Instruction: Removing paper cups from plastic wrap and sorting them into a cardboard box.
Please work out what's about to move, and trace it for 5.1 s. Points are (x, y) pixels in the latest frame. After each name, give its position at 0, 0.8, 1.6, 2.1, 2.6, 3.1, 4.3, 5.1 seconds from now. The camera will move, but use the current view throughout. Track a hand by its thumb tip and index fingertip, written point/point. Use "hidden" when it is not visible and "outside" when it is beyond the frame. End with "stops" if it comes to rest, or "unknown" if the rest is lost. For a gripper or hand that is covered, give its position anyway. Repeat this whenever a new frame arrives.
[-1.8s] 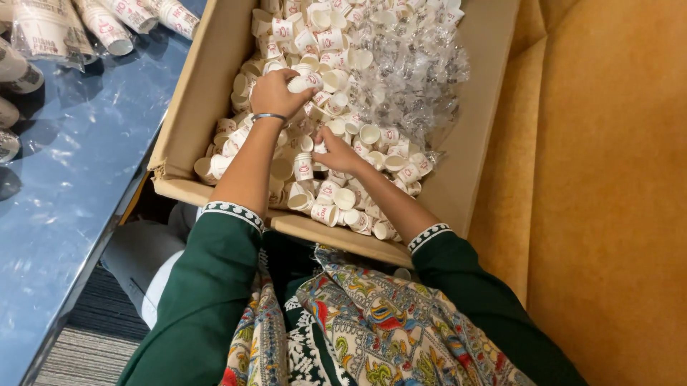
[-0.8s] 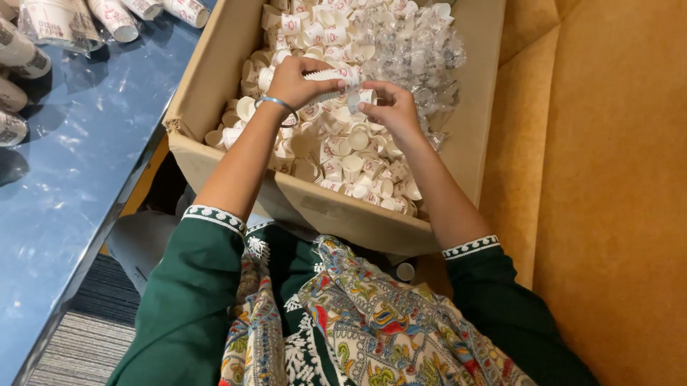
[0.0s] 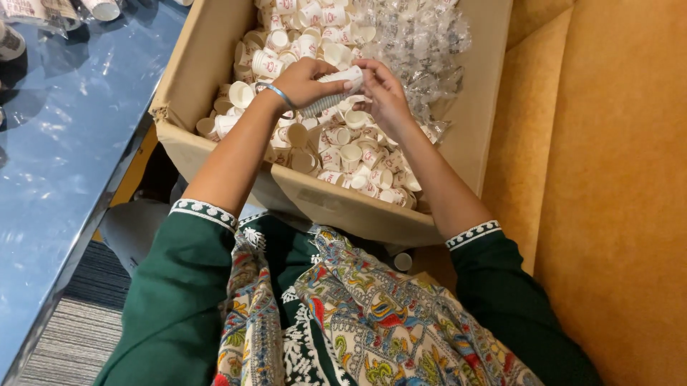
left hand: (349, 89)/(339, 82) (341, 100)/(323, 90) (343, 106)/(326, 96) (341, 83)/(330, 93) (344, 85)/(320, 89) (348, 92)/(320, 100) (350, 92)/(323, 102) (352, 82)/(336, 90)
right hand: (360, 76)/(356, 63) (358, 121)/(364, 115) (363, 101)/(367, 106) (382, 90)/(376, 76) (361, 130)/(361, 120) (361, 120)/(362, 115) (366, 92)/(374, 90) (383, 85)/(379, 69)

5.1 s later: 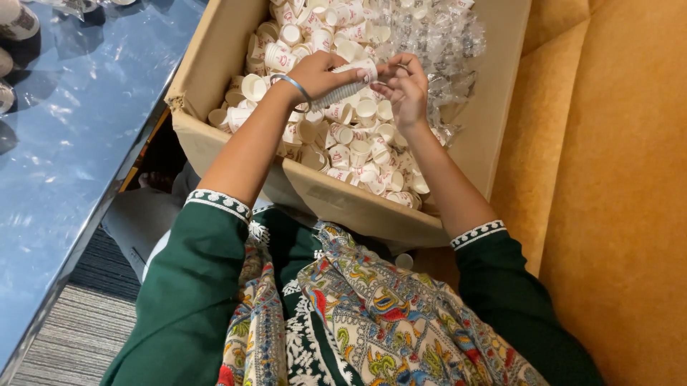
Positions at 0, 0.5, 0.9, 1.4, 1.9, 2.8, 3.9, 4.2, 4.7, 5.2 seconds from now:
long stack of paper cups: (341, 86) (341, 91) (339, 100) (333, 83) (335, 90) (337, 77) (336, 94) (338, 106) (336, 101) (338, 78)
white paper cup: hidden (370, 111) (371, 90) hidden hidden hidden hidden hidden hidden hidden
white paper cup: hidden hidden (343, 136) (341, 137) (370, 94) hidden hidden hidden hidden hidden
white paper cup: hidden hidden hidden hidden hidden (345, 158) (388, 80) (374, 94) hidden hidden
left hand: (362, 77)/(345, 84) (361, 82)/(335, 93) (360, 92)/(338, 94) (355, 79)/(337, 72) (356, 84)/(334, 85) (357, 77)/(338, 69) (355, 79)/(346, 86) (359, 95)/(348, 103) (358, 95)/(330, 105) (358, 69)/(336, 75)
right hand: (393, 81)/(390, 65) (365, 120)/(372, 108) (367, 101)/(374, 68) (339, 141)/(331, 121) (376, 86)/(369, 83) (358, 160)/(357, 158) (375, 79)/(398, 53) (387, 57)/(370, 44) (376, 64)/(382, 44) (400, 88)/(397, 76)

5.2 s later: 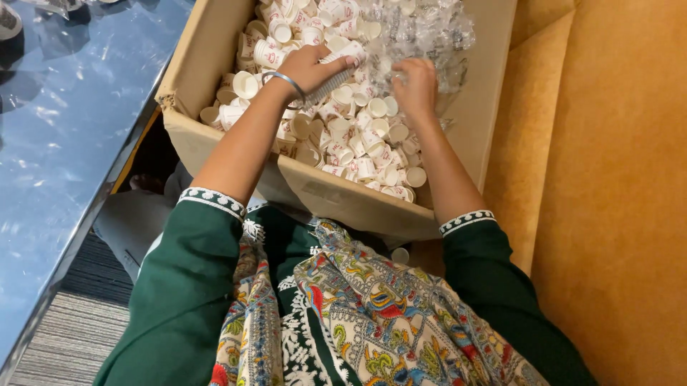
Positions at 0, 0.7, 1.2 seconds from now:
long stack of paper cups: (332, 73) (334, 70) (328, 57)
left hand: (351, 64)/(330, 70) (353, 49)/(344, 72) (334, 29)/(341, 50)
right hand: (394, 83)/(391, 71) (416, 49)/(422, 37) (374, 60)/(407, 24)

